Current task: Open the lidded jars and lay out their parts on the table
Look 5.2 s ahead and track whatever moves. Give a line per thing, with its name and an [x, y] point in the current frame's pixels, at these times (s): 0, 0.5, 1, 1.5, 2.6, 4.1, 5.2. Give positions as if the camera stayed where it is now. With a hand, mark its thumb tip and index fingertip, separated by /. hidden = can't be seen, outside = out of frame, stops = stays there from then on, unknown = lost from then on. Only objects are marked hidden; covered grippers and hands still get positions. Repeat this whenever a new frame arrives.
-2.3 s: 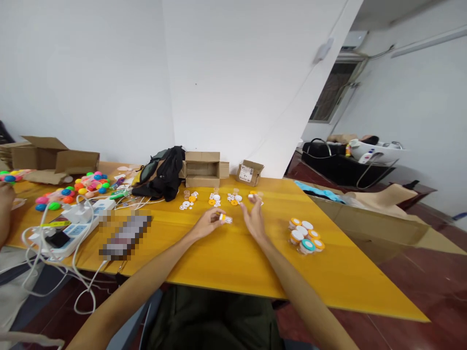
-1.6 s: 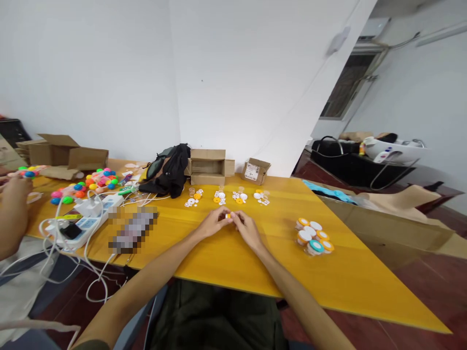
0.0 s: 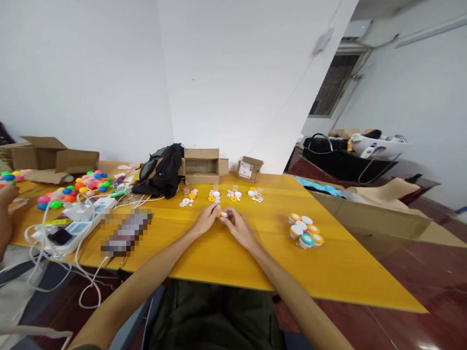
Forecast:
orange lid ring: [220, 213] [220, 213] [219, 212] [218, 213] [211, 204] [224, 212] [214, 215]
white lid disc: hidden hidden hidden hidden [211, 204] hidden [213, 214]
white plastic lid insert: hidden hidden hidden hidden [213, 203] [227, 214] [234, 210]
left hand: [221, 206]/[218, 214] [221, 206]/[217, 214] [221, 205]/[216, 214] [219, 204]/[216, 214] [213, 197]/[212, 203] [228, 212]/[228, 215] [219, 222]/[214, 214]
right hand: [221, 217]/[221, 215] [221, 219]/[222, 214] [220, 220]/[222, 214] [220, 220]/[221, 214] [224, 213]/[226, 209] [224, 215]/[219, 218] [230, 209]/[229, 208]

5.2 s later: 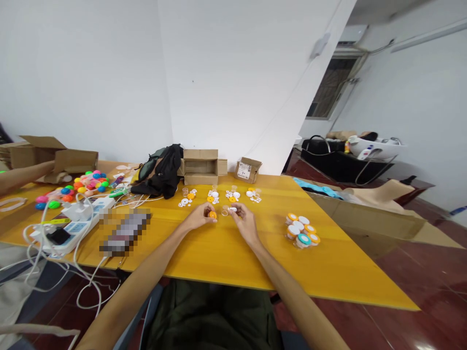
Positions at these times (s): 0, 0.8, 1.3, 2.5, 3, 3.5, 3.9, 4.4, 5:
orange lid ring: [212, 215] [211, 217] [211, 221] stops
white plastic lid insert: [232, 210] [232, 210] [222, 216] stops
left hand: [218, 222]/[212, 214] [220, 224]/[219, 216] [225, 216]/[223, 218] [224, 218]/[224, 214] [224, 217]/[223, 213] [224, 217]/[224, 213] [224, 217]/[223, 213] [214, 212]/[218, 213] [223, 214]/[223, 214]
right hand: [229, 209]/[228, 208] [228, 211]/[229, 209] [219, 219]/[222, 218] [224, 213]/[221, 224] [223, 212]/[223, 223] [222, 211]/[223, 224] [224, 211]/[224, 224] [224, 211]/[223, 221] [222, 214]/[218, 217]

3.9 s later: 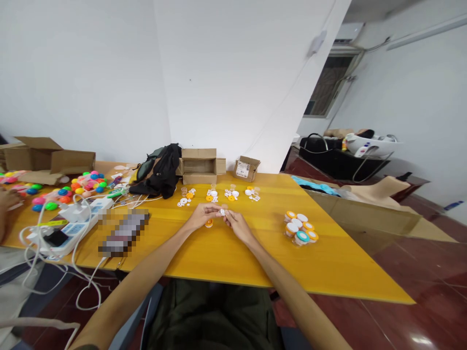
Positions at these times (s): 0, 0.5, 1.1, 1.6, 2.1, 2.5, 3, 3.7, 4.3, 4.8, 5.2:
orange lid ring: [209, 224] [209, 224] [209, 224] [209, 224] [209, 224] [209, 224] [209, 224] [209, 224] [209, 221] [213, 218] [217, 217]
left hand: [223, 216]/[222, 212] [213, 211]/[217, 212] [222, 213]/[222, 213] [223, 217]/[223, 214] [222, 215]/[223, 213] [213, 208]/[215, 209] [212, 211]/[215, 213] [213, 210]/[215, 212] [213, 226]/[211, 219] [219, 220]/[215, 219] [221, 219]/[222, 215]
right hand: [223, 210]/[223, 223] [223, 210]/[222, 220] [221, 213]/[217, 216] [222, 211]/[222, 222] [222, 209]/[223, 223] [222, 212]/[223, 221] [222, 216]/[221, 218] [222, 219]/[221, 218] [223, 218]/[220, 217] [217, 214]/[215, 218] [219, 215]/[218, 213]

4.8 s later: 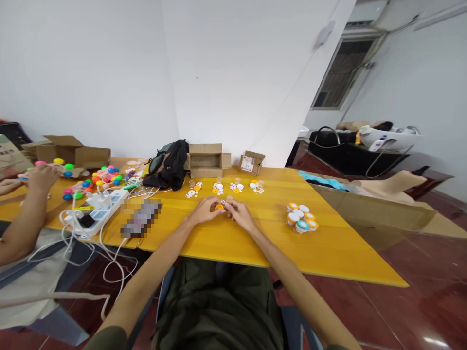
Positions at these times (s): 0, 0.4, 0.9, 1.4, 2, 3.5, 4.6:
orange lid ring: [219, 207] [223, 206] [224, 206] [225, 206] [224, 206] [212, 195] [212, 206]
left hand: [224, 210]/[221, 209] [227, 209]/[227, 205] [228, 211]/[228, 201] [227, 210]/[229, 203] [227, 209]/[228, 204] [215, 189]/[216, 197] [212, 208]/[217, 205]

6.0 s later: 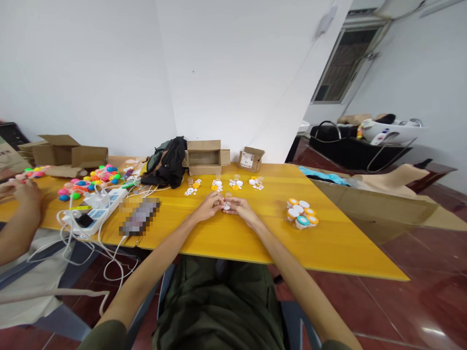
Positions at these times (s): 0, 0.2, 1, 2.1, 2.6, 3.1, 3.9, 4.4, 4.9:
right hand: [222, 205]/[223, 202] [224, 203]/[226, 201] [229, 198]/[229, 195] [224, 203]/[222, 198] stops

